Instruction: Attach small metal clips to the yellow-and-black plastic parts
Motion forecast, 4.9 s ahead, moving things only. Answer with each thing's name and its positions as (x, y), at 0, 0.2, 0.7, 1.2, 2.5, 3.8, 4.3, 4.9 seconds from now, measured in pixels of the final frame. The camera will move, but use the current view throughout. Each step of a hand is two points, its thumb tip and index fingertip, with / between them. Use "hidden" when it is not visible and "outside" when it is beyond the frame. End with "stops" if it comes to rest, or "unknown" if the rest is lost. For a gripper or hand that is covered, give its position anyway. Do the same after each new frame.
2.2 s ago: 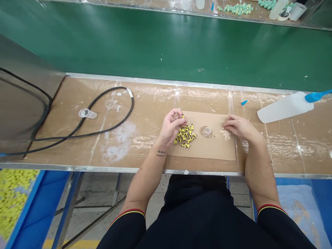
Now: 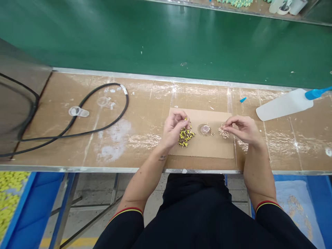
yellow-and-black plastic part: (187, 120) hidden hidden hidden (187, 117) (205, 135) stops
small metal clip: (222, 127) (214, 136) (208, 141) (207, 140) (209, 130) (209, 133) (208, 133) (206, 134)
left hand: (190, 121)/(185, 120) (201, 134)/(204, 136) (208, 142)/(213, 140) (206, 141)/(213, 140) (190, 121)/(189, 109) (207, 134)/(205, 131) stops
right hand: (222, 129)/(225, 128) (214, 139)/(222, 128) (207, 144)/(216, 128) (206, 143)/(217, 129) (211, 130)/(210, 131) (210, 134)/(209, 135) (207, 135)/(207, 137) (208, 136)/(202, 138)

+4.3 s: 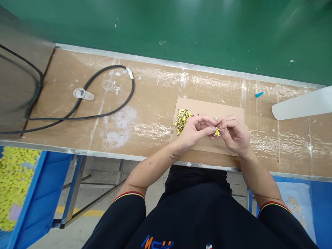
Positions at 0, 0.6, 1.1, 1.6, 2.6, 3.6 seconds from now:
yellow-and-black plastic part: (217, 131) (215, 132) (213, 136) (214, 134) (213, 131) (219, 141)
left hand: (219, 130)/(217, 126) (221, 130)/(216, 127) (220, 135)/(215, 131) (216, 133)/(213, 130) (210, 133)/(214, 129) (219, 145)/(218, 150)
right hand: (218, 130)/(218, 132) (218, 131)/(212, 133) (217, 134)/(212, 136) (230, 131)/(229, 126) (219, 135)/(222, 130) (219, 140)/(220, 145)

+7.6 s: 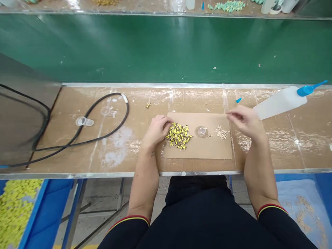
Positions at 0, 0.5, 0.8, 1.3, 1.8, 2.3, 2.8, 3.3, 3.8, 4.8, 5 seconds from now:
yellow-and-black plastic part: hidden (164, 117) (164, 121) hidden hidden hidden hidden hidden hidden (180, 121) (183, 124)
small metal clip: hidden hidden hidden (213, 129) (201, 140) (202, 140) (200, 139) (199, 141) (209, 131) (204, 132) (205, 133)
left hand: (170, 124)/(172, 125) (164, 118)/(165, 116) (167, 117)/(162, 121) (190, 133)/(190, 136) (201, 138)/(203, 140) (201, 139)/(202, 141) (201, 139)/(200, 141) (199, 142)/(198, 144) (180, 125)/(185, 123) (181, 122)/(181, 119) (186, 127)/(185, 122)

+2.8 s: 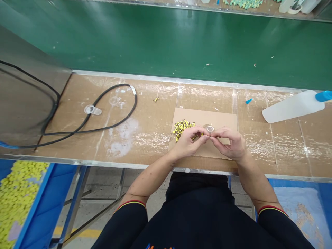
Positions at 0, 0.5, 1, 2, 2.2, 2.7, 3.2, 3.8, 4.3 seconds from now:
yellow-and-black plastic part: hidden hidden hidden (189, 117) (193, 121) (209, 135) (206, 135) (209, 135) (209, 136)
small metal clip: (209, 137) (208, 139) (218, 130) (211, 131) (214, 131) (213, 134) (213, 134) (213, 136) (211, 136)
left hand: (210, 137)/(208, 139) (209, 139)/(207, 141) (190, 121)/(194, 120) (191, 118)/(190, 115) (196, 123)/(194, 119) (210, 138)/(209, 132) (209, 138)/(204, 134) (212, 139)/(211, 133) (212, 139)/(209, 136)
right hand: (211, 139)/(214, 138) (209, 139)/(208, 140) (218, 131)/(216, 133) (213, 131)/(213, 134) (215, 132)/(215, 135) (212, 135)/(214, 138) (213, 137)/(215, 138) (213, 137)/(214, 139) (210, 138)/(211, 140)

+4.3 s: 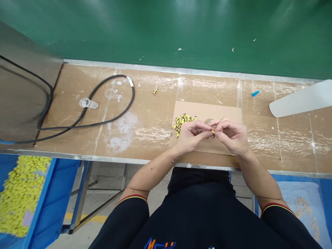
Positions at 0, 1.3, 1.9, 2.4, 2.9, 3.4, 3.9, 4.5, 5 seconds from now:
yellow-and-black plastic part: (213, 131) (213, 133) (212, 133) (212, 135) (211, 134) (211, 134) (211, 135) (165, 102) (161, 100)
left hand: (216, 135)/(212, 131) (213, 135)/(215, 135) (212, 136)/(216, 128) (210, 139)/(212, 136) (210, 137)/(212, 134) (210, 138)/(211, 132) (208, 138)/(208, 129) (165, 105)/(166, 101) (182, 121)/(186, 115)
right hand: (213, 133)/(214, 136) (211, 135)/(214, 136) (214, 134)/(216, 132) (212, 140)/(216, 142) (210, 141)/(214, 142) (210, 141)/(214, 142) (209, 140)/(212, 143) (215, 134)/(215, 131) (234, 124)/(233, 123)

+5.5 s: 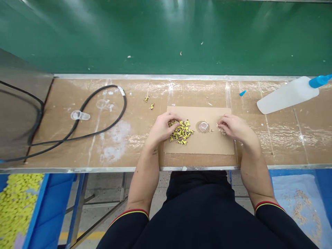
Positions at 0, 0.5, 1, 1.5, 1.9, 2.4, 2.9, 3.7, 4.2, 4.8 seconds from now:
yellow-and-black plastic part: hidden hidden (180, 119) (195, 124) (199, 134) (202, 132) (197, 127) (190, 119) (186, 118) (193, 125)
small metal clip: hidden hidden (217, 122) (214, 124) (205, 131) (204, 132) (204, 135) (209, 125) stops
left hand: (179, 123)/(182, 122) (178, 119)/(176, 116) (182, 121)/(177, 111) (194, 124)/(194, 122) (200, 130)/(202, 136) (202, 131)/(202, 135) (206, 135)/(204, 136) (191, 122)/(192, 120) (189, 119)/(188, 115) (194, 123)/(194, 121)
right hand: (220, 124)/(219, 127) (223, 123)/(223, 126) (218, 122)/(217, 125) (214, 123)/(214, 127) (206, 131)/(206, 134) (203, 133)/(202, 132) (203, 135)/(201, 136) (210, 126)/(210, 129) stops

